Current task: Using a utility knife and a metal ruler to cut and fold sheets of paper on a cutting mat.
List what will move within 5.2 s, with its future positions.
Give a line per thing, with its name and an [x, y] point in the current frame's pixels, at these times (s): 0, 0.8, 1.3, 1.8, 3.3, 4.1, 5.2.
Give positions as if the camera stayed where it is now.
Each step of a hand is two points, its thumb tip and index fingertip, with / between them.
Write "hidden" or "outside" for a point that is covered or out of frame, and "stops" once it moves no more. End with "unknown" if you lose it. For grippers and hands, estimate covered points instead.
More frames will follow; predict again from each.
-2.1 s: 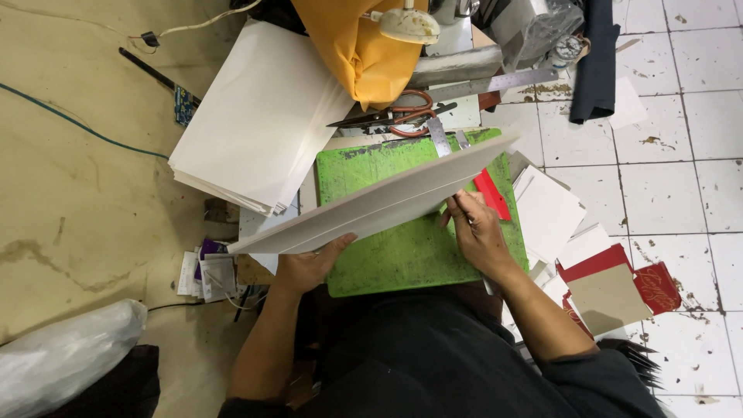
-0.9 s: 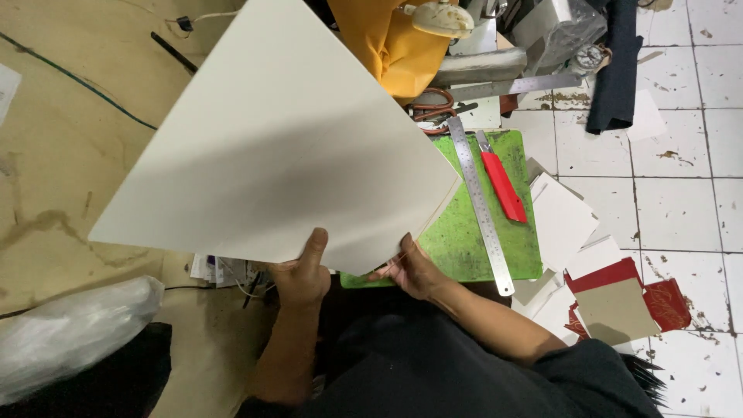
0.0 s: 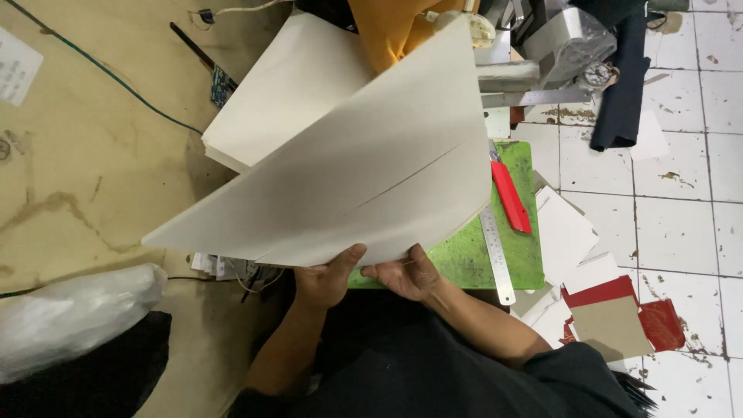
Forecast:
stack of white paper sheets: [366, 174] [346, 177] [428, 202] [429, 197] [428, 206] [425, 213] [376, 224]
yellow rubber band: [455, 230] [446, 217] hidden hidden hidden hidden [307, 268]
left hand: [357, 240]/[348, 219] [353, 236]/[346, 215] [367, 228]/[347, 204] [356, 226]/[334, 195] [335, 232]/[321, 209] [323, 222]/[311, 196] [335, 183]/[340, 177]
right hand: [415, 244]/[376, 224] [448, 231]/[463, 193] [457, 216]/[464, 190] [470, 220]/[471, 205] [486, 235]/[483, 218] [484, 253]/[476, 251] [407, 289]/[394, 288]

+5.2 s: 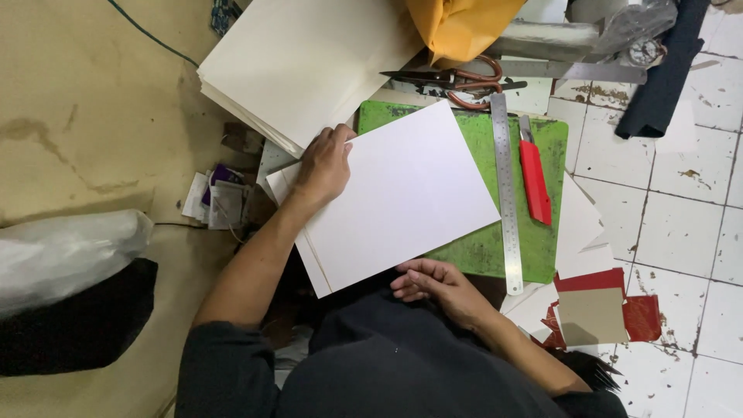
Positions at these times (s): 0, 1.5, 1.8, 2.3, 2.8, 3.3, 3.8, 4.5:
metal ruler: [506, 194] [469, 179] [450, 173] stops
yellow rubber band: [306, 237] [318, 253] [303, 227] stops
left hand: [346, 146]/[352, 139] [318, 179]/[292, 156] [283, 205]/[266, 188] [283, 201]/[271, 184] [312, 280]/[299, 257] [316, 288]/[310, 271] [323, 295]/[308, 274] [325, 309]/[316, 289]
right hand: [412, 272]/[397, 268] [482, 260]/[497, 233] [468, 255]/[478, 227] stops

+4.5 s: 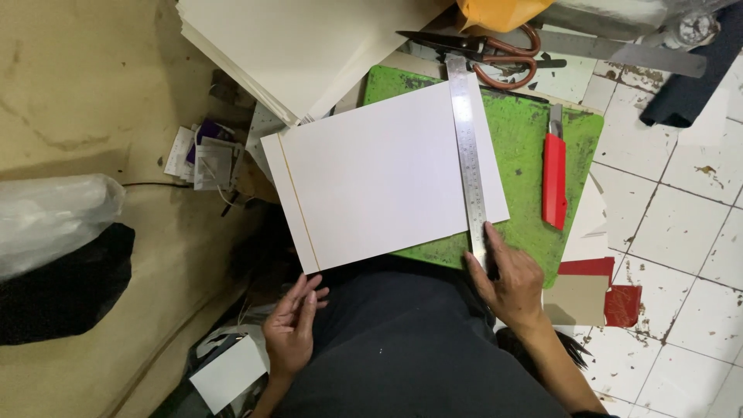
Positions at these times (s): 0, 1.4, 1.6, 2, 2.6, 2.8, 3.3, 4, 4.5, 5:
metal ruler: [469, 164] [427, 163] stops
left hand: [312, 299]/[304, 275] [422, 144]/[413, 98] stops
right hand: [466, 255]/[486, 226] [442, 261]/[455, 232] [442, 260]/[454, 231] [443, 260]/[455, 231] [449, 268]/[453, 243] stops

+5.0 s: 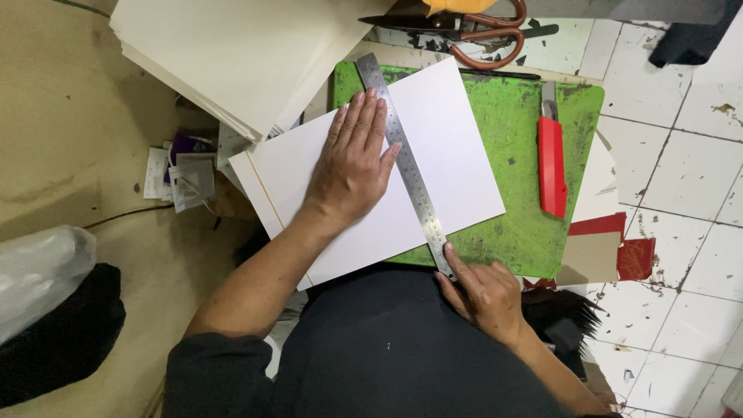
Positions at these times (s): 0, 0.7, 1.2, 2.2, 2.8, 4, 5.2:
left hand: [399, 147]/[384, 105] [399, 145]/[385, 103] [399, 145]/[385, 103] [398, 147]/[384, 105] [398, 147]/[384, 105] [398, 145]/[384, 104] [419, 178]/[382, 106]

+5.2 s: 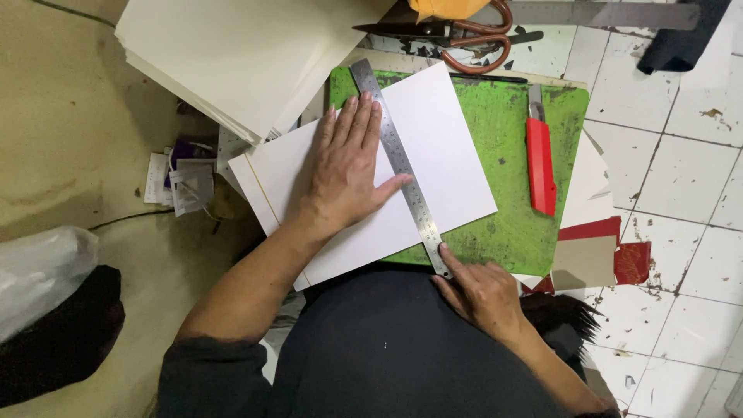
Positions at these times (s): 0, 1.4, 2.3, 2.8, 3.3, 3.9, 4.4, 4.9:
red utility knife: [540, 156] [391, 119] [436, 219] [459, 278] [408, 142] [390, 117] [444, 244] [477, 242]
left hand: [413, 178]/[376, 110] [393, 184]/[377, 124] [413, 203]/[379, 125] [411, 203]/[379, 118] [408, 201]/[377, 123] [393, 187]/[373, 123] [414, 203]/[379, 118] [413, 203]/[380, 121]
right hand: [441, 276]/[440, 250] [403, 171]/[400, 117] [452, 272]/[439, 225] [483, 339]/[467, 283] [427, 183]/[415, 140] [411, 170]/[394, 120] [467, 304]/[451, 248] [488, 304]/[484, 244]

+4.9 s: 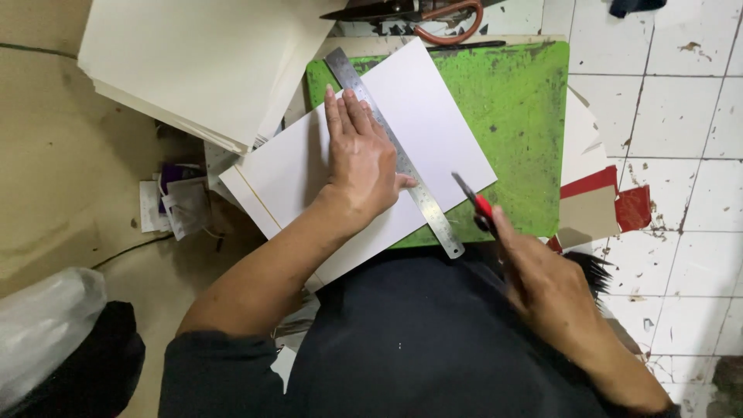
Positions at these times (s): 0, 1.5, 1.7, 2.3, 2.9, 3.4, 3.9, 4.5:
red utility knife: [485, 210] [431, 186] [456, 226] [421, 147] [383, 103] [408, 147] [464, 242] [398, 118]
left hand: [414, 183]/[368, 106] [412, 182]/[365, 105] [415, 182]/[364, 101] [406, 176]/[365, 107] [391, 168]/[363, 108] [397, 174]/[363, 107] [416, 183]/[365, 102] [413, 181]/[364, 107]
right hand: [506, 270]/[493, 210] [462, 235]/[435, 186] [488, 282]/[464, 230] [448, 193]/[430, 147] [397, 166]/[390, 101] [426, 199]/[410, 150] [500, 303]/[475, 247] [416, 166]/[405, 116]

